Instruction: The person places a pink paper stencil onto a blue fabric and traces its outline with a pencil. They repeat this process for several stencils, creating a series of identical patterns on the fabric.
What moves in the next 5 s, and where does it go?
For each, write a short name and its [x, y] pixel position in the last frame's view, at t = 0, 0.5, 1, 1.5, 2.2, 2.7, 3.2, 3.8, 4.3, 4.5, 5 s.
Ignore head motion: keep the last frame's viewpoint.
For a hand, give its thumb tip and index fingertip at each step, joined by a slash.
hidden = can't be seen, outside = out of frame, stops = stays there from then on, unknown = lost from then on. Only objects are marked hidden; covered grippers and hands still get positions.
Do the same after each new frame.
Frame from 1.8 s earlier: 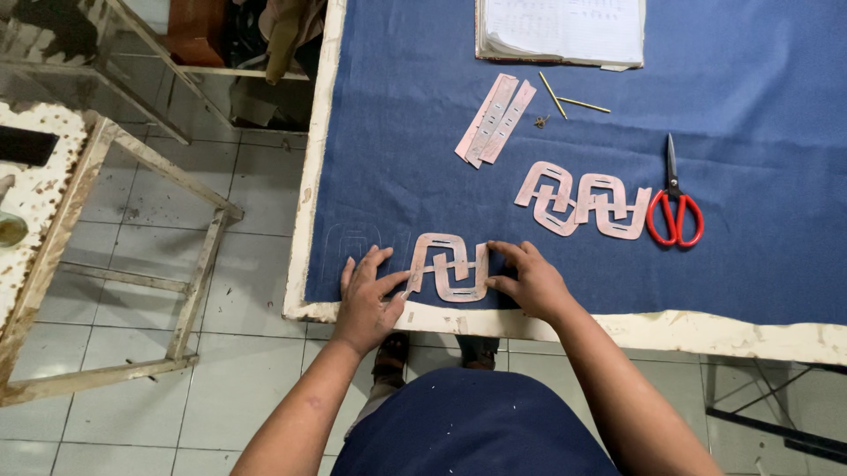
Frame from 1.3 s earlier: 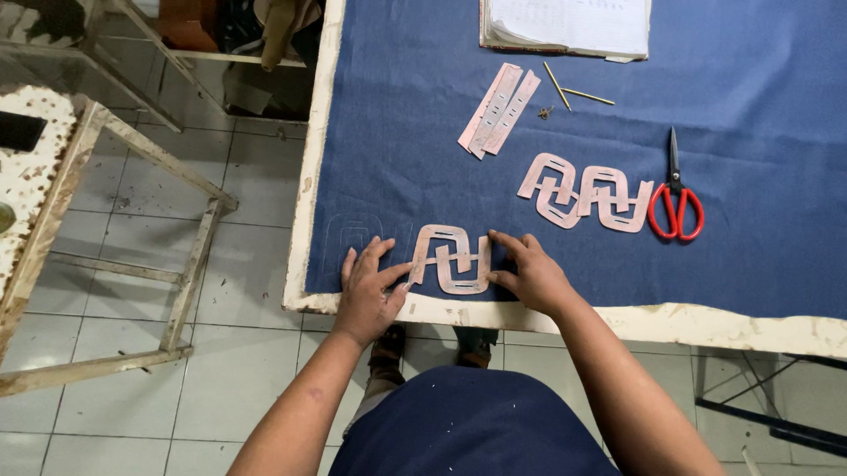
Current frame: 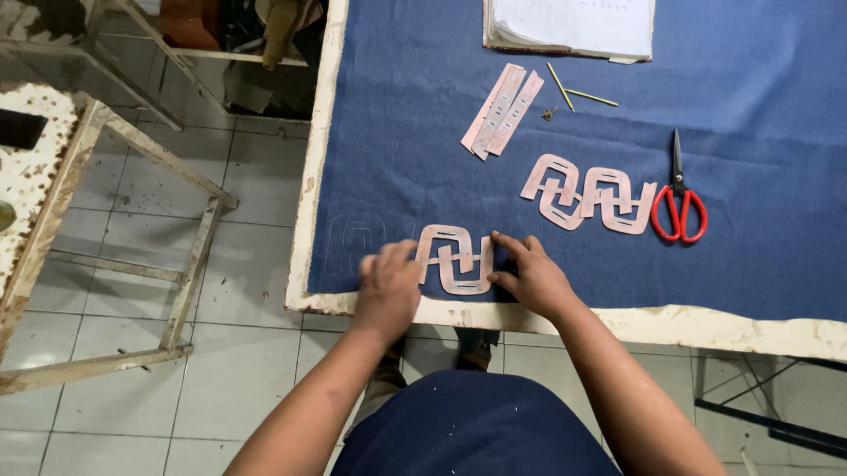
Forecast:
thin gold tracing pencil: hidden [447, 222] [418, 265] [425, 237] [435, 217] [446, 224] [479, 234] [486, 257] [488, 269] stops
left hand: [407, 281]/[415, 282] [456, 295]/[451, 266] [455, 313]/[457, 288] [457, 298]/[451, 273] [452, 292]/[457, 259] [453, 295]/[464, 256] [453, 297]/[464, 258] [442, 285]/[454, 266] [444, 280]/[445, 266] [433, 282]/[442, 266] [421, 276]/[445, 271]
right hand: [492, 278]/[495, 234] [451, 235]/[450, 228] [417, 270]/[416, 267] [427, 243]/[426, 242] [431, 221]/[432, 221] [443, 222]/[443, 219] [478, 235]/[479, 234] [489, 262]/[489, 255] [490, 276]/[486, 269] stops

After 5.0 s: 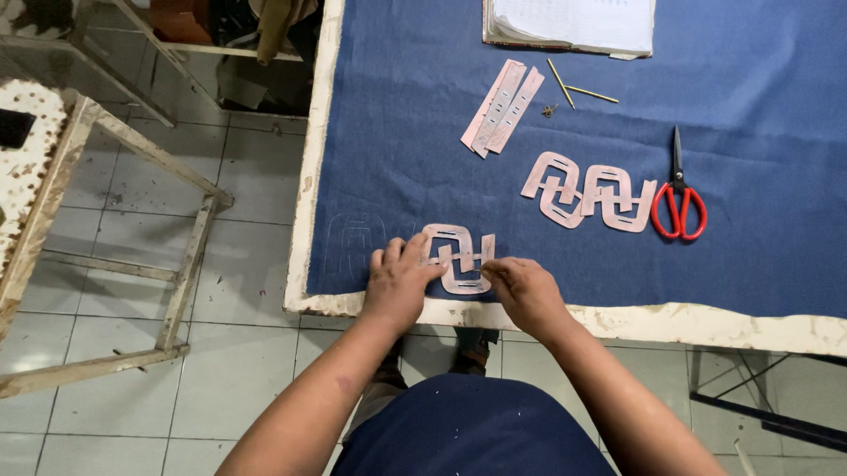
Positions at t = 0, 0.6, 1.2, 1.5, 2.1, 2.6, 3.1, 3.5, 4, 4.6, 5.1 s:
thin gold tracing pencil: [487, 267] [467, 254] [471, 246] [465, 234] [445, 260] [442, 286] [430, 288] [436, 287] [453, 265] [451, 243] [463, 242]
left hand: [421, 275]/[445, 270] [420, 271]/[429, 259] [419, 270]/[430, 258] [421, 269]/[433, 248] [422, 274]/[432, 261] [423, 272]/[431, 263] [422, 274]/[428, 264] [422, 274]/[428, 263] [421, 266]/[433, 243] [429, 274]/[431, 267] [440, 281]/[449, 270]
right hand: [488, 276]/[486, 267] [470, 260]/[470, 258] [470, 249]/[472, 246] [464, 236]/[465, 232] [449, 264]/[445, 256] [446, 293]/[439, 286] [436, 298]/[432, 290] [440, 295]/[436, 290] [455, 272]/[453, 264] [450, 249]/[452, 243] [465, 247]/[467, 242]

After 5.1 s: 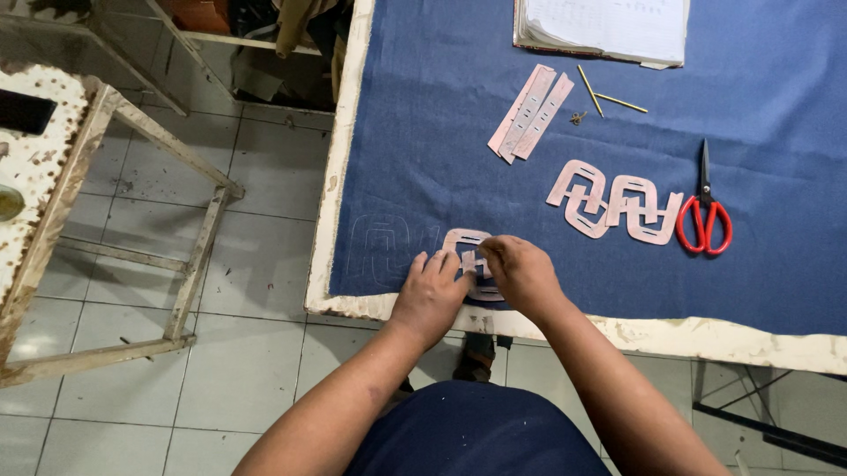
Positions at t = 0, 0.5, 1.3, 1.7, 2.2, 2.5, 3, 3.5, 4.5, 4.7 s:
thin gold tracing pencil: [483, 247] [487, 261] [511, 271] [514, 249] [512, 239] [517, 239] [523, 254] [522, 270] [512, 296] [487, 295]
left hand: [459, 286]/[467, 275] [466, 283]/[467, 270] [462, 289]/[484, 263] [467, 289]/[484, 261] [464, 293]/[482, 264] [464, 289]/[482, 263] [461, 289]/[482, 262] [460, 288]/[481, 265] [452, 280]/[465, 266] [445, 279]/[462, 268]
right hand: [485, 252]/[486, 247] [491, 266]/[491, 259] [510, 276]/[513, 273] [514, 256]/[516, 250] [513, 242]/[514, 237] [517, 241]/[517, 236] [525, 261]/[523, 256] [521, 278]/[522, 271] [511, 304]/[515, 297] [488, 303]/[487, 296]

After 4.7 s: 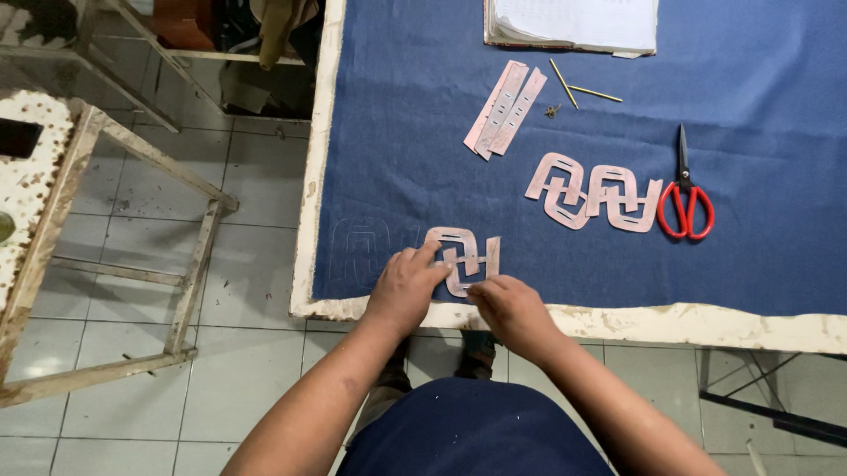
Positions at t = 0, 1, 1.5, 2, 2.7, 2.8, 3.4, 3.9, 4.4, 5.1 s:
pink chain-link paper stencil: [459, 262] [460, 261] [459, 262] [458, 262] [461, 263] [459, 264] [478, 305] [536, 263] stops
thin gold tracing pencil: [472, 292] [510, 279] [469, 289] [472, 242] [475, 229] [474, 227] [545, 248] [599, 265] [582, 286] [586, 265]
left hand: [431, 278]/[448, 267] [454, 290]/[444, 271] [454, 288]/[444, 265] [454, 287]/[444, 270] [450, 283]/[451, 254] [449, 280]/[452, 253] [449, 300]/[434, 259] [479, 289]/[473, 267] [495, 294]/[492, 260] [495, 291]/[490, 256]
right hand: [474, 299]/[473, 292] [513, 284]/[513, 278] [477, 297]/[472, 289] [473, 249]/[472, 243] [474, 233]/[477, 230] [472, 233]/[475, 230] [486, 272]/[492, 263] [577, 269]/[575, 272] [565, 285]/[563, 288] [566, 276]/[571, 239]

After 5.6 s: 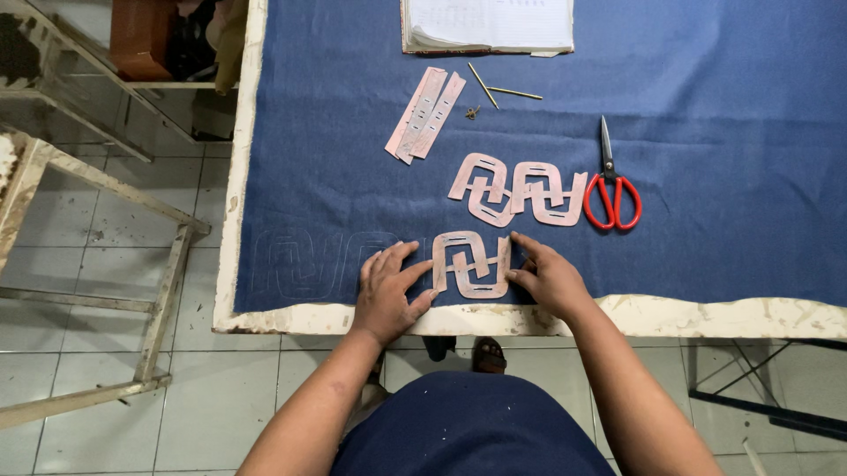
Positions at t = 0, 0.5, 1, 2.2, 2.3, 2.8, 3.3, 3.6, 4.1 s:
thin gold tracing pencil: [529, 262] [530, 263] [525, 261] [435, 275] [438, 251] [443, 228] [454, 233] [478, 231] [503, 253]
left hand: [436, 293]/[430, 264] [435, 295]/[430, 266] [441, 287]/[462, 261] [475, 328]/[473, 317] [477, 309]/[473, 293] [478, 294]/[472, 270] [467, 305]/[472, 280] [463, 308]/[469, 295] [466, 306]/[472, 279]
right hand: [511, 277]/[516, 234] [510, 277]/[515, 232] [507, 274]/[513, 232] [434, 277]/[436, 275] [441, 261]/[439, 263] [442, 230]/[444, 230] [454, 234]/[453, 229] [478, 235]/[479, 233] [502, 257]/[504, 252]

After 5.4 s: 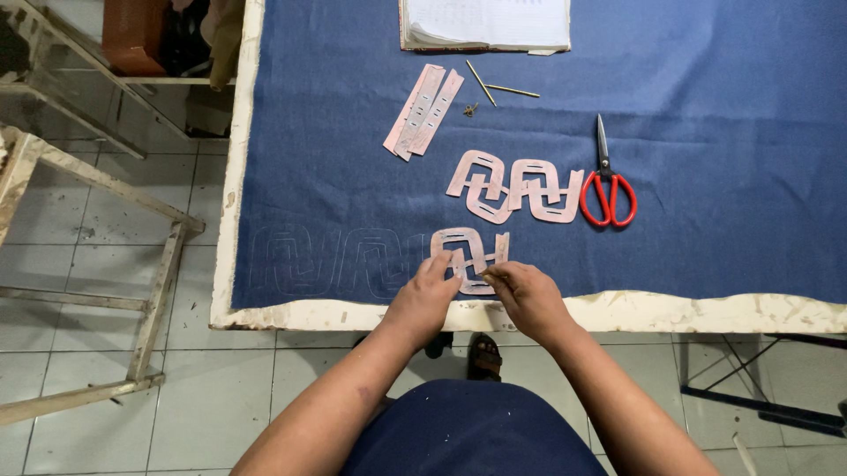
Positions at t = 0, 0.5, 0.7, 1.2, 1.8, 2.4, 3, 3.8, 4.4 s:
thin gold tracing pencil: [488, 274] [484, 257] [483, 254] [467, 231] [462, 266] [458, 292] [465, 254] [463, 247] [476, 264]
left hand: [444, 293]/[458, 277] [444, 282]/[457, 283] [433, 267]/[445, 247] [432, 272]/[441, 266] [433, 278]/[441, 266] [432, 278]/[442, 263] [437, 284]/[440, 262] [443, 279]/[444, 272] [451, 284]/[460, 266]
right hand: [488, 281]/[488, 274] [482, 258]/[485, 253] [482, 258]/[483, 252] [464, 234]/[468, 230] [462, 271]/[461, 265] [458, 297]/[455, 289] [465, 260]/[465, 255] [463, 253]/[464, 249] [477, 266]/[477, 260]

